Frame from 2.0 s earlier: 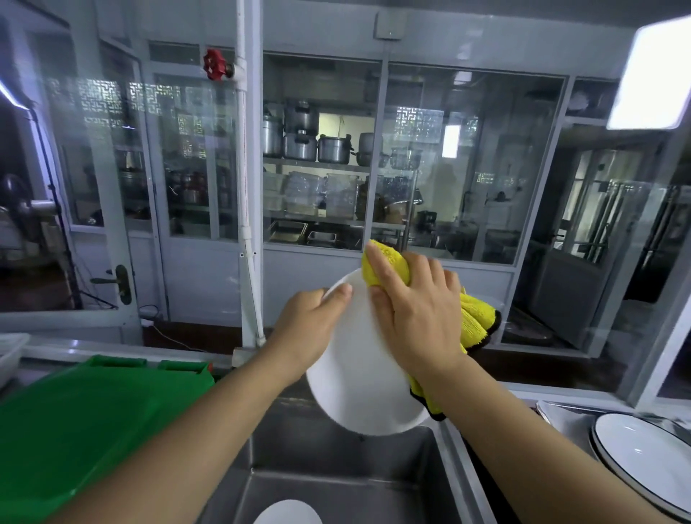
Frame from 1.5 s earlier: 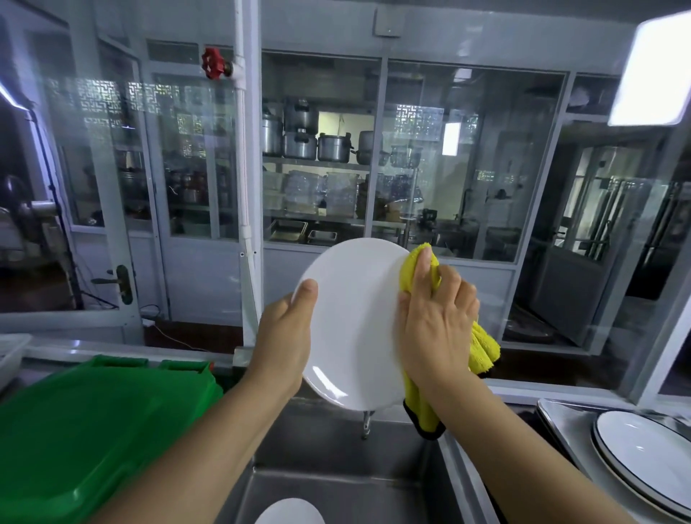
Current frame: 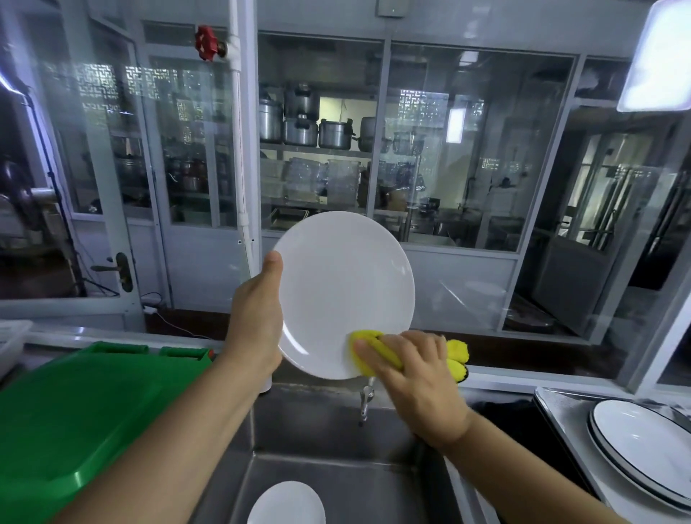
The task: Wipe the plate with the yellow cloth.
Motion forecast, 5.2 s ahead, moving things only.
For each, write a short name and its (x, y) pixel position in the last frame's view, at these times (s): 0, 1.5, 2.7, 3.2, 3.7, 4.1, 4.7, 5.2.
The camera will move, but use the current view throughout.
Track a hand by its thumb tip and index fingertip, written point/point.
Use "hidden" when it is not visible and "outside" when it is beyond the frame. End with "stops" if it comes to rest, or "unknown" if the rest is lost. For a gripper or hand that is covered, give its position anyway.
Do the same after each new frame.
yellow cloth with black trim: (410, 354) (414, 405) (404, 328) (420, 324) (432, 367) (402, 353) (431, 367) (415, 351)
white plate: (341, 295) (344, 314) (341, 311) (354, 319) (345, 326) (363, 354) (368, 339) (361, 357)
left hand: (270, 250)/(296, 265) (270, 268)/(293, 282) (310, 278)/(315, 282) (320, 289)/(328, 287) (310, 294)/(319, 293) (360, 317)/(369, 316) (365, 347)/(356, 317) (377, 316)/(380, 310)
right hand: (383, 361)/(362, 334) (386, 307)/(387, 288) (335, 308)/(327, 271) (370, 292)/(364, 258) (402, 323)/(387, 294) (363, 279)/(345, 255) (415, 283)/(418, 263) (374, 278)/(359, 259)

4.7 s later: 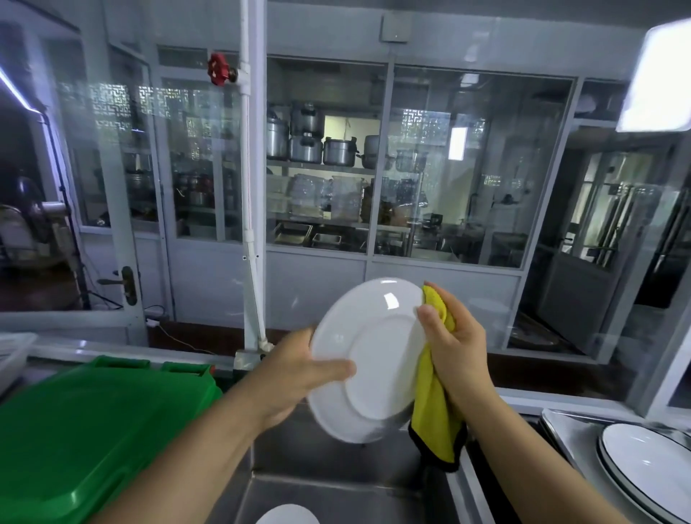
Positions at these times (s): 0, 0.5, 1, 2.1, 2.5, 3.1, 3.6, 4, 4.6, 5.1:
yellow cloth with black trim: (434, 389) (418, 374) (402, 367) (370, 404) (336, 377) (309, 411) (227, 387) (292, 448) outside outside
white plate: (371, 360) (364, 378) (365, 314) (318, 306) (302, 310) (238, 318) (185, 354) (215, 367) (508, 473) outside
left hand: (368, 369)/(360, 338) (380, 338)/(383, 331) (355, 317)/(354, 292) (282, 280)/(288, 272) (259, 303)/(279, 310) (186, 305)/(205, 302) (151, 320)/(164, 319) (182, 334)/(190, 332) (483, 426)/(487, 427) outside
right hand: (418, 304)/(421, 283) (378, 299)/(363, 280) (413, 286)/(421, 270) (382, 338)/(388, 307) (280, 371)/(269, 330) (310, 356)/(289, 324) (176, 349)/(167, 316) (239, 423)/(261, 382) outside/(689, 514) outside

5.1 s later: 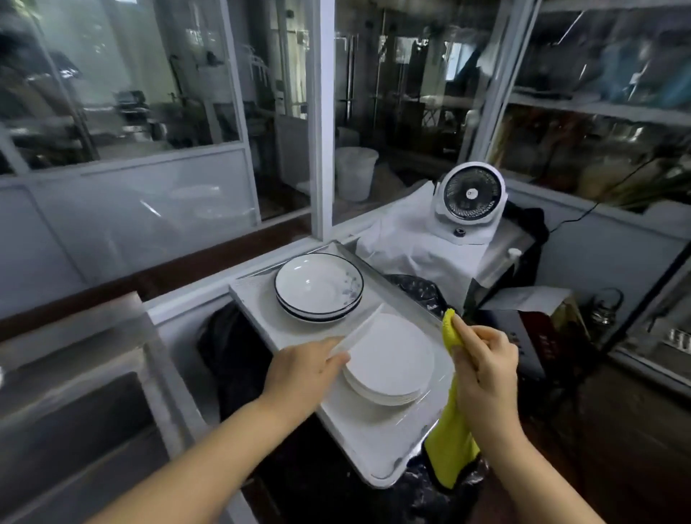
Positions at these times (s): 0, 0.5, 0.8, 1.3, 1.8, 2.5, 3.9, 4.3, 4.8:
yellow cloth with black trim: (451, 416) (490, 394) (490, 390) (470, 388) (308, 374) outside outside outside outside
white plate: (348, 339) (391, 338) (396, 342) (395, 346) (395, 346) hidden hidden hidden hidden
left hand: (346, 341)/(348, 326) (372, 388)/(404, 356) (402, 377)/(409, 369) (412, 393)/(405, 377) (226, 402)/(231, 405) outside outside outside unknown
right hand: (457, 348)/(452, 315) (492, 345)/(493, 311) (494, 345)/(496, 310) (472, 344)/(471, 312) (297, 323)/(287, 296) outside outside outside outside

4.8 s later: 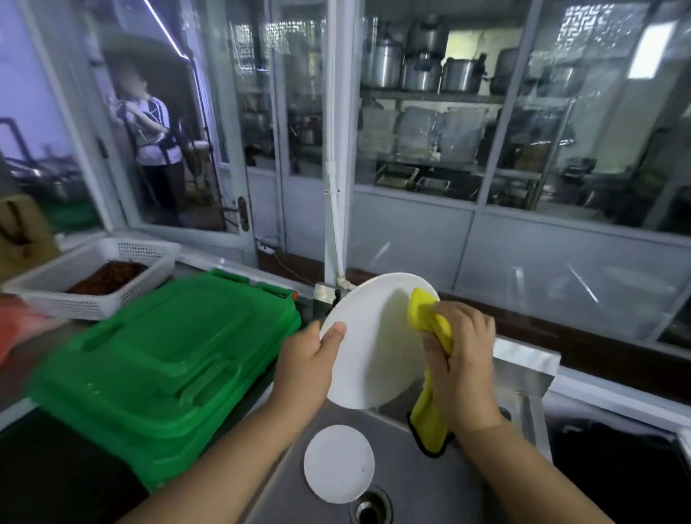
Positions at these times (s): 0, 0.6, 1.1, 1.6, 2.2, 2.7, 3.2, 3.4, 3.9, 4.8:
yellow cloth with black trim: (429, 378) (446, 345) (459, 306) (423, 307) (450, 336) (449, 342) (475, 328) (469, 322) (464, 342) (442, 327)
white plate: (378, 340) (399, 325) (381, 321) (385, 313) (395, 338) (421, 305) (408, 347) (410, 338) (404, 329) (415, 288)
left hand: (341, 323)/(340, 346) (325, 267)/(345, 305) (314, 250)/(332, 291) (318, 250)/(331, 278) (363, 266)/(359, 300) (346, 264)/(365, 293) (378, 271)/(358, 316) (363, 267)/(360, 306) (360, 255)/(379, 290) (330, 212)/(359, 243)
right hand: (429, 330)/(431, 308) (360, 323)/(345, 289) (394, 274)/(386, 243) (409, 243)/(409, 188) (416, 258)/(418, 212) (485, 261)/(519, 217) (426, 261)/(427, 217) (423, 249)/(425, 200) (446, 258)/(458, 213) (356, 286)/(371, 233)

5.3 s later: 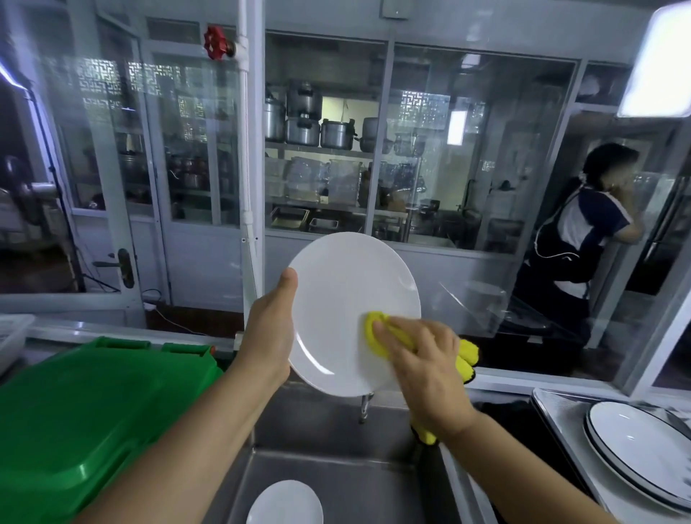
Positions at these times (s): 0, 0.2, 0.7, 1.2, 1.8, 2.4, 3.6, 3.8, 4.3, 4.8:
yellow cloth with black trim: (426, 357) (433, 347) (424, 369) (381, 353) (424, 328) (427, 332) (401, 336) (391, 346) (422, 350) (409, 341)
white plate: (352, 313) (357, 324) (357, 321) (347, 314) (348, 314) (353, 328) (354, 320) (350, 288) (351, 333) (362, 300)
left hand: (286, 264)/(312, 281) (302, 276)/(319, 292) (319, 294)/(303, 295) (303, 283)/(318, 293) (317, 276)/(327, 289) (324, 288)/(331, 293) (343, 283)/(338, 298) (329, 272)/(328, 278) (359, 303)/(350, 293) (350, 272)/(346, 271)
right hand: (393, 348)/(378, 320) (427, 289)/(421, 255) (390, 300)/(386, 279) (319, 371)/(326, 333) (358, 292)/(360, 258) (380, 304)/(376, 274) (399, 256)/(394, 225) (401, 271)/(409, 250) (382, 286)/(388, 247) (413, 272)/(424, 244)

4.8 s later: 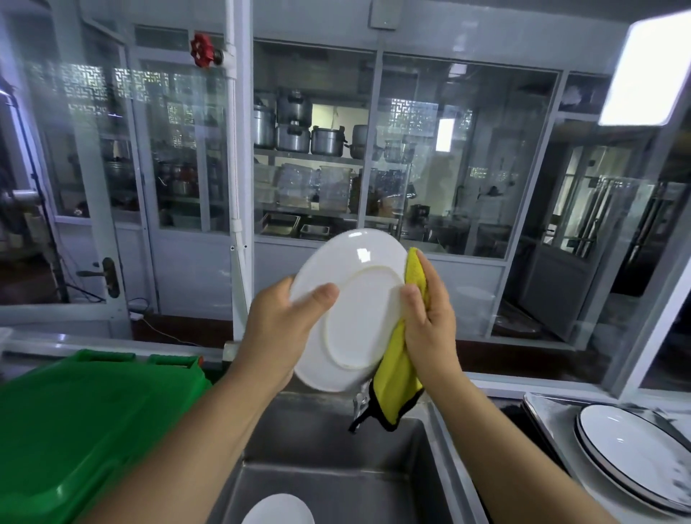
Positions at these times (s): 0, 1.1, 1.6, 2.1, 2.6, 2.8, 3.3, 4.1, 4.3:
yellow cloth with black trim: (399, 351) (406, 367) (385, 356) (415, 357) (401, 400) (416, 394) (511, 485) outside outside
white plate: (351, 310) (332, 314) (346, 293) (347, 320) (332, 329) (340, 347) (439, 398) outside outside
left hand: (338, 283)/(334, 281) (293, 273)/(302, 272) (301, 280)/(315, 283) (310, 288)/(320, 290) (295, 293)/(305, 297) (307, 304)/(315, 309) (411, 351)/(419, 354) outside outside
right hand: (403, 281)/(413, 252) (405, 307)/(403, 271) (326, 347)/(317, 311) (390, 302)/(380, 269) (370, 369)/(354, 336) (396, 350)/(382, 315) (485, 432)/(475, 392) outside outside

